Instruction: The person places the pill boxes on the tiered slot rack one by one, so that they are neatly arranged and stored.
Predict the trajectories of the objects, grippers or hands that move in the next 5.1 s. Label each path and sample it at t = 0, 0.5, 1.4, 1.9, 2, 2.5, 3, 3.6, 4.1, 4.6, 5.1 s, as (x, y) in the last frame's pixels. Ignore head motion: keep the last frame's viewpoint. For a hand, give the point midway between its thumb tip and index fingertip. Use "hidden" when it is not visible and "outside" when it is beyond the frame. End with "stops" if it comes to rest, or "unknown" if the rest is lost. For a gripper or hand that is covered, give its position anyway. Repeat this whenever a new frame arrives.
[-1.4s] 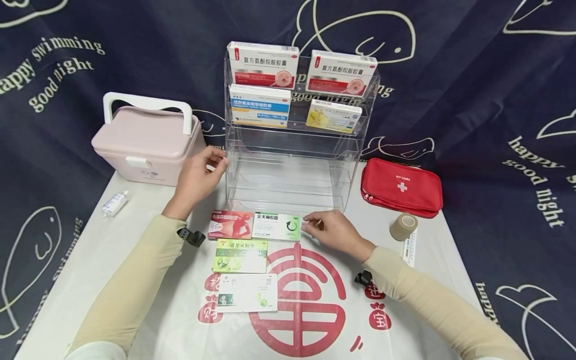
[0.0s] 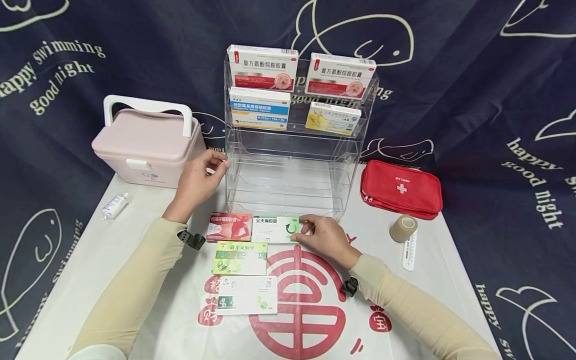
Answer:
white pill box with green ring logo: (276, 230) (276, 232) (280, 230) (284, 224) (284, 225) (284, 183) (273, 135) (263, 142) (259, 146) stops
right hand: (301, 229) (300, 232) (302, 234) (305, 227) (306, 225) (309, 185) (298, 136) (286, 139) (282, 144) (281, 142) (289, 149)

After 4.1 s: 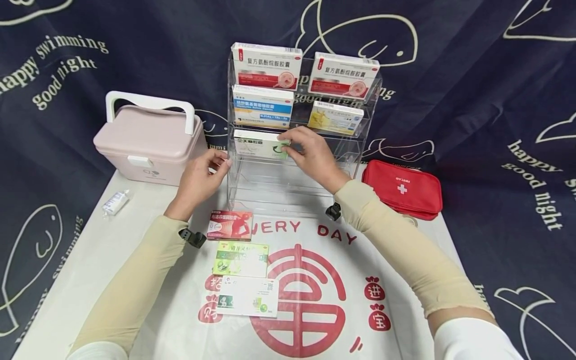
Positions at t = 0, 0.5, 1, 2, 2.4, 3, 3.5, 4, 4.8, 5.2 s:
long white pill box with green picture strip: (248, 297) (248, 297) (248, 297) (248, 297) (248, 297) (251, 297) (259, 290) (259, 291) (266, 280) (267, 280)
right hand: (285, 143) (284, 141) (292, 147) (285, 282) (280, 292) (281, 289) (288, 282) (286, 285) (292, 280) (295, 276)

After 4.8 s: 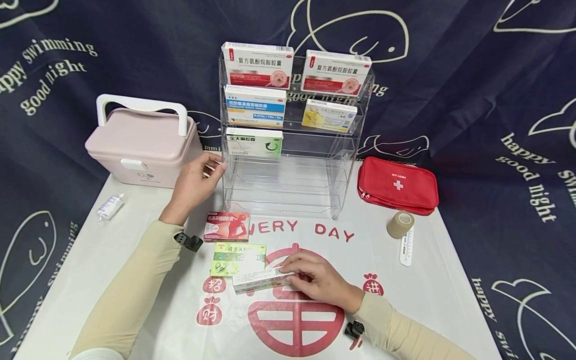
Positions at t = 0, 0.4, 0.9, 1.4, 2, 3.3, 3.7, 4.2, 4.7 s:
long white pill box with green picture strip: (263, 280) (264, 280) (298, 196) (325, 135) (324, 133) (321, 146) stops
right hand: (289, 279) (292, 276) (331, 195) (360, 130) (353, 128) (347, 138) (336, 161) (299, 216) (268, 252)

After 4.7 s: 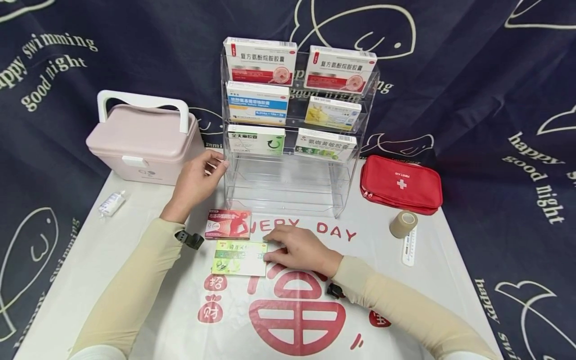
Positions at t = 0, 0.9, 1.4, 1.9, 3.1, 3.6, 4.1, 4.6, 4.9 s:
lime-green pill box: (239, 257) (240, 258) (240, 258) (241, 261) (251, 248) (251, 245) (263, 202) (269, 169) (270, 168)
right hand: (269, 251) (264, 251) (263, 253) (264, 255) (274, 250) (275, 248) (291, 205) (294, 169) (293, 168)

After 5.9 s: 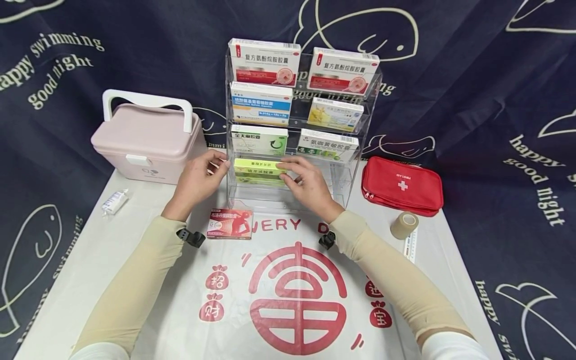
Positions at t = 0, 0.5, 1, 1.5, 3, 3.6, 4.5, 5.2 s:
small red pill box: (230, 224) (230, 224) (230, 224) (230, 224) (229, 228) (230, 236) (235, 229) (238, 229)
right hand: (283, 171) (282, 171) (282, 171) (282, 171) (251, 224) (253, 229) (255, 225) (257, 226)

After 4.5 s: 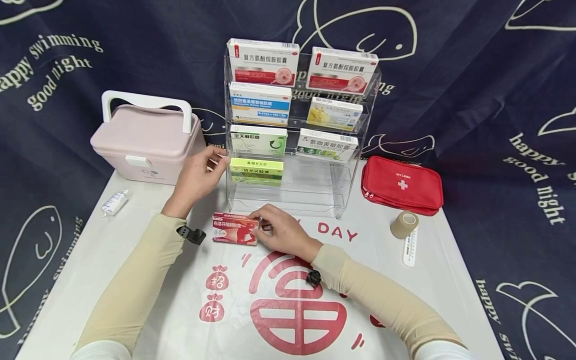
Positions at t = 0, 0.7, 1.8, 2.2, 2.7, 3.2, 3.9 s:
small red pill box: (235, 229) (237, 229) (248, 221) (283, 199) (319, 166) (324, 168) (323, 172)
right hand: (255, 226) (257, 226) (268, 219) (306, 197) (342, 166) (344, 167) (343, 171)

